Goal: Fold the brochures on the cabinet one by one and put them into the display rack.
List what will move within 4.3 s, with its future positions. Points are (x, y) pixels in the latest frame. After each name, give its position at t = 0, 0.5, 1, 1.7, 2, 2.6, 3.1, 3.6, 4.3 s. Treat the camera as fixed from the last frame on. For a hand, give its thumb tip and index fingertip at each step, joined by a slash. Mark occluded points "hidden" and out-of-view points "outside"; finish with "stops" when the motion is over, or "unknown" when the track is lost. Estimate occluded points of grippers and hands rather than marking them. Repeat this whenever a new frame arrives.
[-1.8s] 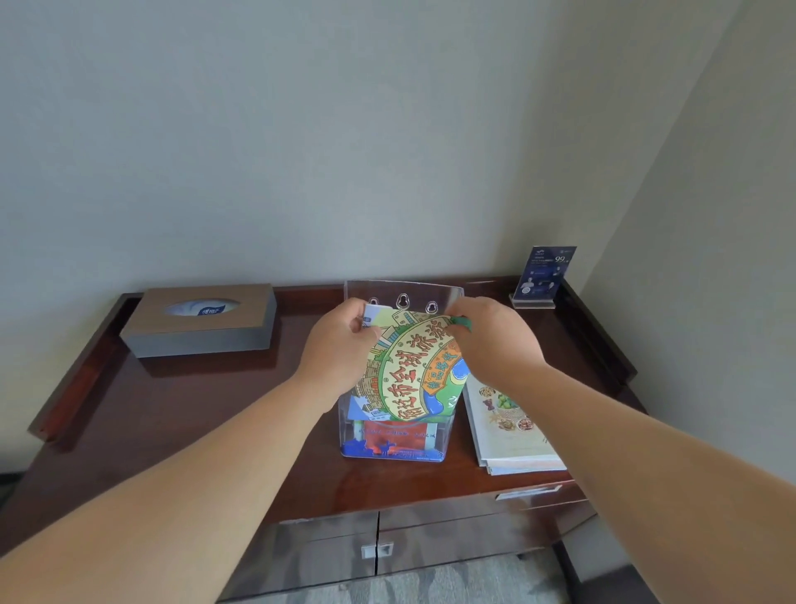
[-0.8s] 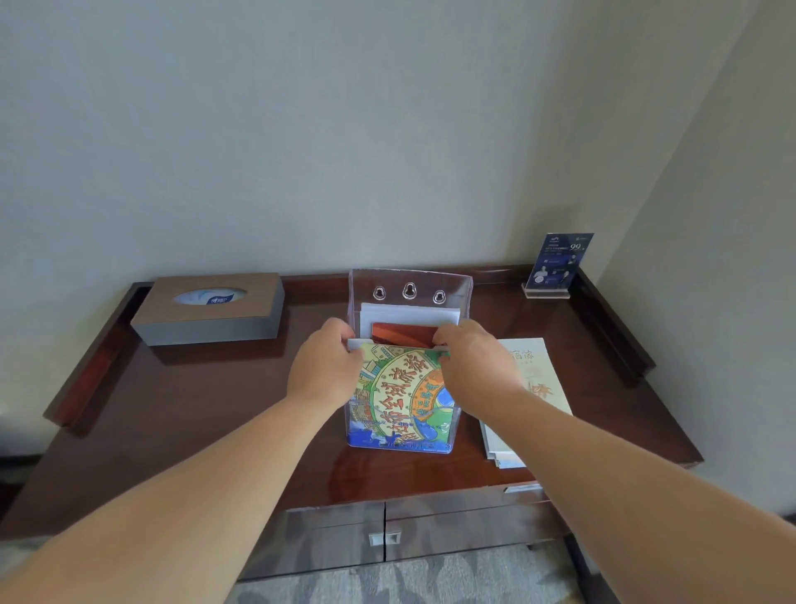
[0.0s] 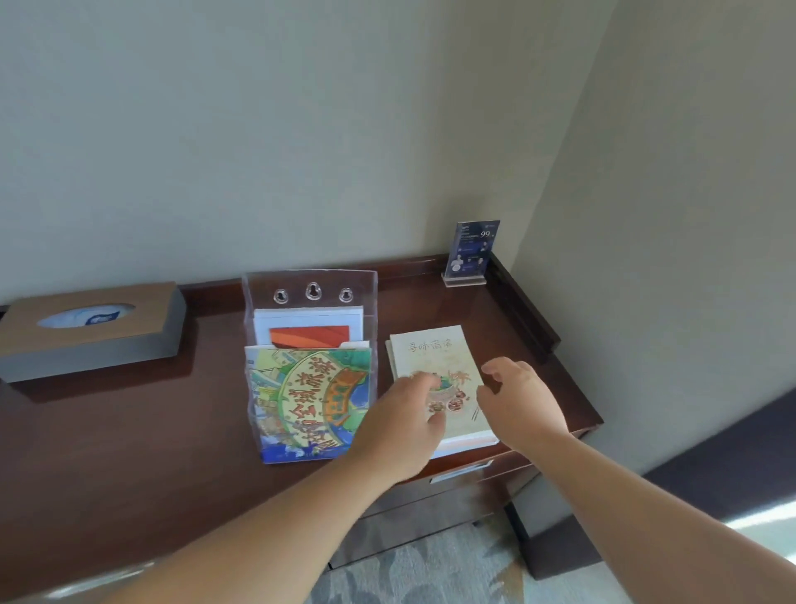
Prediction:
cream food guide booklet: (439, 379) (461, 374) (469, 368) (483, 283) (400, 197) (290, 199) (309, 263) (314, 277) (313, 277)
left hand: (441, 406)/(440, 377) (429, 393)/(417, 395) (434, 376)/(430, 365) (430, 278)/(430, 270) (326, 192)/(327, 175) (241, 199)/(236, 175) (259, 246)/(259, 241) (260, 251)/(257, 253) (272, 227)/(257, 205)
right hand: (482, 382)/(481, 360) (464, 397)/(469, 391) (470, 395)/(473, 396) (494, 288)/(491, 282) (434, 197)/(432, 195) (358, 192)/(352, 189) (364, 245)/(363, 238) (356, 261)/(365, 253) (349, 256)/(362, 238)

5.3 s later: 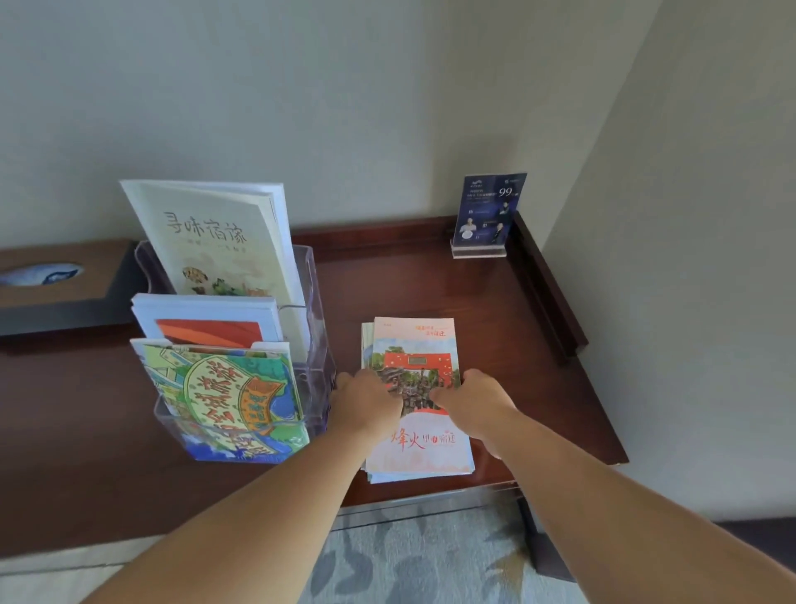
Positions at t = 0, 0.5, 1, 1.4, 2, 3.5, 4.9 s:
stack of pink and red brochures: (417, 394) (428, 402) (436, 393) (443, 312) (435, 330) (162, 178) (230, 259)
left hand: (385, 394)/(378, 399) (399, 383)/(385, 393) (389, 372)/(387, 370) (401, 314)/(410, 298) (383, 308)/(390, 291) (61, 121)/(76, 110) (153, 247)/(174, 234)
right hand: (434, 389)/(446, 396) (460, 403)/(466, 401) (469, 398)/(469, 397) (473, 320)/(477, 305) (487, 310)/(481, 295) (234, 114)/(220, 118) (286, 253)/(282, 259)

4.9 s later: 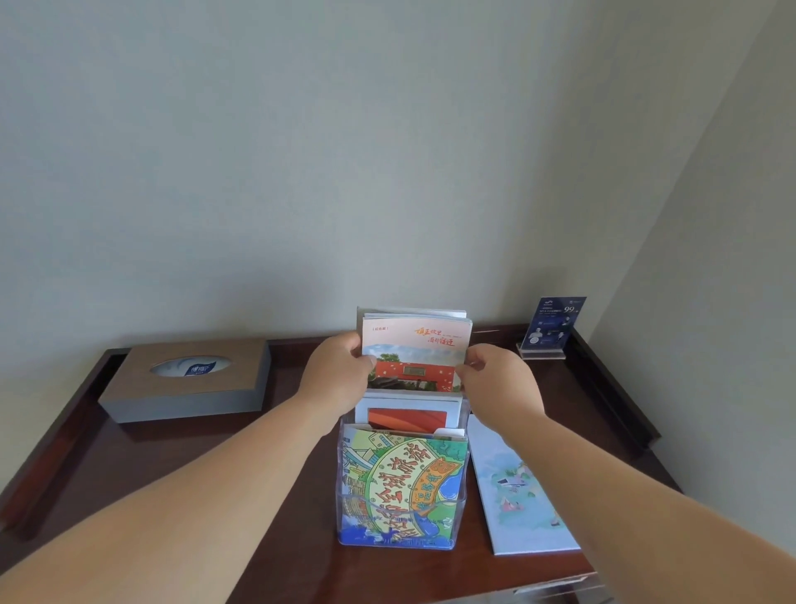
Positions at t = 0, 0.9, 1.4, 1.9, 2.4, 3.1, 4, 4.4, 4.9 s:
light blue illustrated booklet: (519, 488) (519, 488) (519, 488) (519, 488) (524, 478) (534, 485) (562, 360) (454, 275) (415, 244)
left hand: (366, 351)/(375, 341) (356, 368)/(365, 357) (359, 364)/(365, 360) (492, 358)/(504, 336) (509, 473)/(484, 460) (491, 474)/(494, 464) (525, 329)/(528, 318) (404, 252)/(410, 237) (366, 232)/(368, 213)
right hand: (464, 358)/(455, 362) (458, 366)/(445, 368) (462, 369)/(454, 373) (529, 389)/(518, 388) (572, 473)/(570, 476) (561, 480)/(561, 486) (620, 349)/(610, 342) (520, 259)/(516, 253) (474, 232)/(469, 229)

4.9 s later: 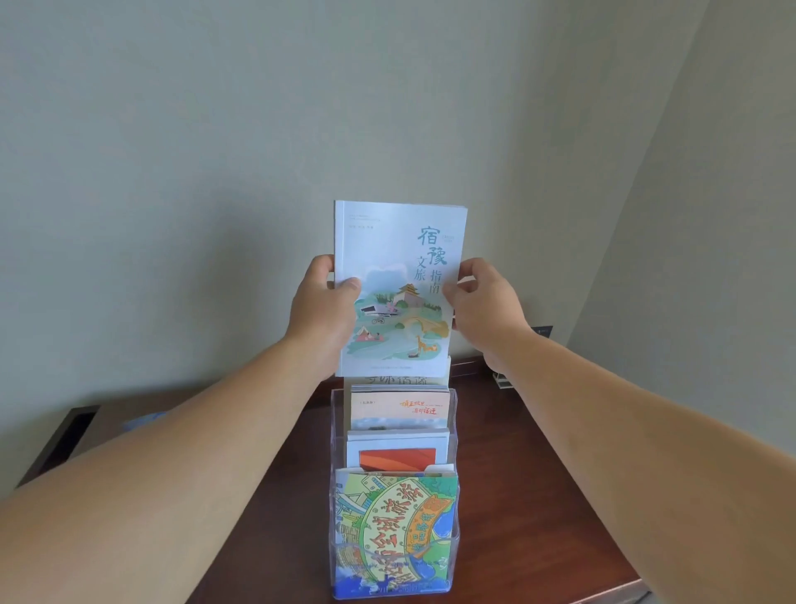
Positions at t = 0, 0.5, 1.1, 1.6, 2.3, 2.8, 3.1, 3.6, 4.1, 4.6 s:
light blue illustrated booklet: (397, 290) (403, 329) (399, 351) (398, 359) (394, 370) stops
left hand: (351, 281)/(352, 264) (360, 328)/(361, 318) (350, 351)/(355, 344) (349, 359)/(354, 344) (346, 357)/(348, 354) (341, 357)/(345, 382) (343, 361)/(342, 383) (316, 463)/(325, 466) (326, 494)/(340, 499) (341, 522)/(353, 512)
right hand: (450, 277)/(445, 275) (453, 323)/(451, 322) (446, 354)/(451, 348) (450, 365)/(449, 361) (450, 379)/(454, 369) (450, 379)/(448, 379) (451, 377)/(446, 391) (462, 472)/(465, 457) (443, 498)/(438, 484) (438, 518)/(443, 499)

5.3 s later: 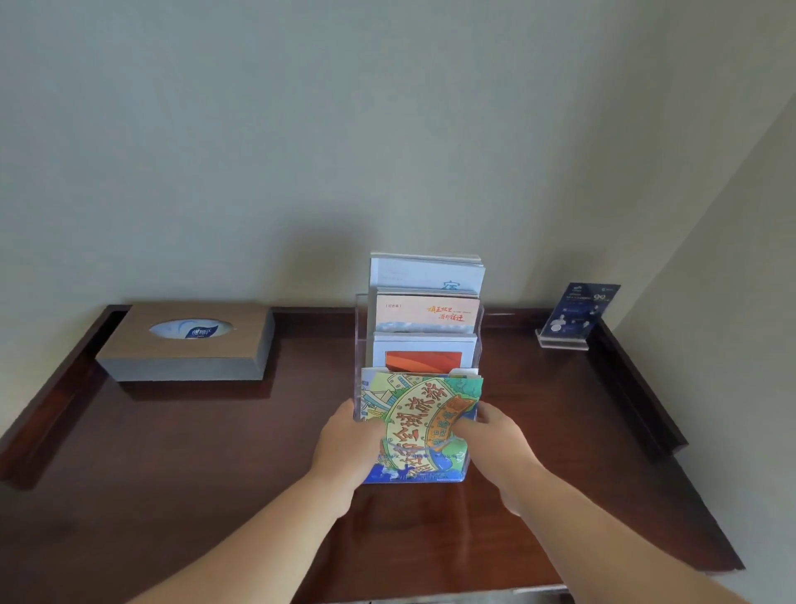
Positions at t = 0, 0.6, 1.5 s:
colorful cartoon map brochure: (419, 426) (425, 351) (416, 322)
stack of pink and red brochures: (425, 313) (423, 256) (417, 236)
light blue illustrated booklet: (427, 274) (419, 225) (416, 207)
clear acrylic display rack: (419, 381) (417, 321) (412, 298)
left hand: (377, 423)/(387, 409) (386, 352)/(394, 342) (383, 326)/(386, 316)
right hand: (456, 416)/(449, 408) (455, 347)/(448, 342) (445, 325)/(442, 319)

